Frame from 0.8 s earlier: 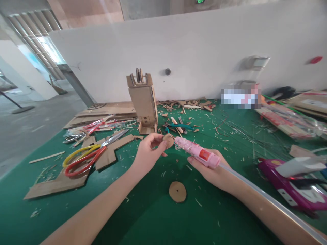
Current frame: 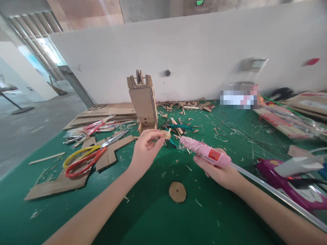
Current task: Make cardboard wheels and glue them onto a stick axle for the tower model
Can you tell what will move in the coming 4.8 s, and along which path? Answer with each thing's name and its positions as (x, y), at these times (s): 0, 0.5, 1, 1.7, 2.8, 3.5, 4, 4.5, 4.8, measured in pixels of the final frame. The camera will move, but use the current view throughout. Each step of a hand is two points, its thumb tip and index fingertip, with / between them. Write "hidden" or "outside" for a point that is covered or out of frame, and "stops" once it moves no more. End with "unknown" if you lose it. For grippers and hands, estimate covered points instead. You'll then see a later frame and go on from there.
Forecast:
pink hot glue gun: (205, 151) (198, 154) (197, 155) stops
small cardboard wheel with peg: (165, 135) (167, 136) (167, 137) (167, 140) (165, 139) (167, 141) stops
left hand: (164, 140)/(164, 137) (166, 142)/(164, 137) (164, 140)/(164, 136) (164, 138)/(162, 135) (165, 140)/(164, 133) (169, 142)/(164, 140) (175, 145)/(165, 146) (173, 145)/(165, 146) (172, 145)/(164, 145)
right hand: (193, 157)/(207, 168) (190, 160)/(202, 167) (189, 161)/(204, 168) (188, 161)/(204, 169) (189, 162)/(205, 169) (188, 161)/(203, 168) (188, 161)/(200, 169) (188, 162)/(200, 169) (189, 161)/(203, 169)

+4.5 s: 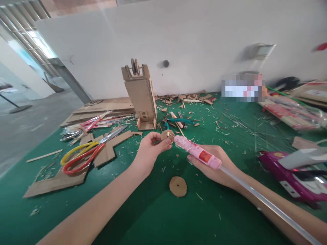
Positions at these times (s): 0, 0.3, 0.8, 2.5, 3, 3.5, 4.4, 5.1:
pink hot glue gun: (197, 152) (199, 150) (199, 150) (219, 131) (196, 150) stops
small cardboard wheel with peg: (168, 136) (168, 136) (165, 135) (157, 130) (167, 134) (168, 134) stops
left hand: (172, 139)/(164, 140) (171, 139)/(163, 139) (166, 136)/(163, 131) (159, 131)/(156, 126) (166, 135)/(165, 130) (170, 137)/(165, 133) (169, 137)/(166, 133) (170, 140)/(168, 135)
right hand: (189, 156)/(201, 163) (190, 155)/(204, 163) (190, 155)/(207, 163) (205, 136)/(207, 141) (189, 157)/(197, 161) stops

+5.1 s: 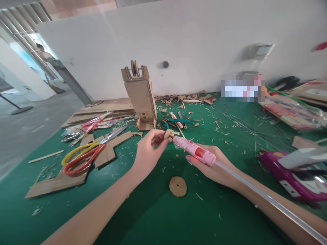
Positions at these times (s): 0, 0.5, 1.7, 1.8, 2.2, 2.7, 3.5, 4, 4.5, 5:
left hand: (170, 140)/(167, 136) (166, 139)/(166, 135) (169, 140)/(167, 136) (168, 139)/(166, 135) (168, 139)/(166, 136) (161, 139)/(162, 139) (168, 138)/(165, 136) stops

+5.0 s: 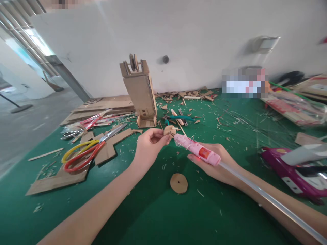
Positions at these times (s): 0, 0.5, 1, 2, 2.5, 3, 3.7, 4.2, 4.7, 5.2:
pink hot glue gun: (197, 149) (198, 149) (198, 148) (198, 148) (204, 142) (215, 107) (213, 109) stops
small cardboard wheel with peg: (170, 131) (171, 132) (170, 131) (169, 131) (159, 125) (156, 123) (159, 125) (159, 126) (158, 126) (166, 132)
long wooden stick: (182, 129) (182, 129) (182, 129) (182, 129) (182, 129) (182, 129) (182, 129) (182, 129) (202, 120) (220, 139)
left hand: (171, 136)/(166, 135) (172, 136)/(167, 136) (171, 135)/(166, 134) (170, 134)/(166, 134) (161, 128)/(156, 128) (157, 126)/(153, 125) (159, 129)/(154, 120) (158, 128)/(156, 119) (159, 128)/(155, 120) (167, 137)/(167, 127)
right hand: (189, 154)/(199, 161) (189, 154)/(200, 161) (189, 153)/(201, 160) (190, 154)/(205, 161) (194, 148)/(196, 151) (207, 111)/(209, 117) (208, 122)/(224, 128) (185, 131)/(186, 130) (210, 136)/(212, 139) (190, 133)/(193, 135)

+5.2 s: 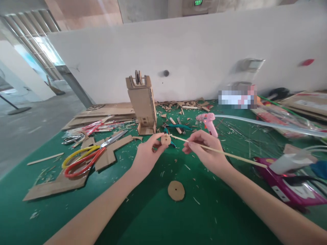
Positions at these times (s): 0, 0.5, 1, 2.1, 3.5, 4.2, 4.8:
small cardboard wheel with peg: (166, 140) (161, 136) (162, 131) (166, 136) (179, 105) stops
long wooden stick: (212, 150) (203, 146) (179, 137) (180, 142) (187, 121) stops
left hand: (167, 145)/(166, 136) (163, 141)/(159, 133) (159, 134)/(160, 131) (164, 139)/(165, 135) (180, 106)/(179, 102) (185, 109)/(180, 102) (175, 100)/(177, 116)
right hand: (188, 143)/(191, 144) (192, 136)/(189, 136) (188, 144)/(181, 141) (184, 147)/(180, 152) (184, 118)/(171, 126) (183, 97)/(187, 117) (181, 97)/(182, 117)

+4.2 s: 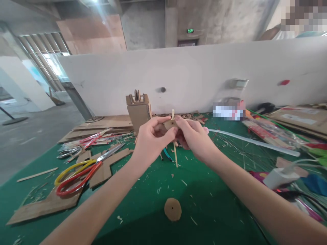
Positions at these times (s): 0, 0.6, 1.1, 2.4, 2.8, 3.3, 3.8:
left hand: (177, 128)/(173, 120) (169, 119)/(170, 134) (168, 122)/(173, 131) (169, 125)/(179, 130) stops
right hand: (175, 117)/(180, 134) (174, 116)/(176, 133) (174, 121)/(173, 136) (174, 121)/(174, 134) (176, 122)/(174, 134) (176, 123)/(175, 134) (174, 125)/(174, 133)

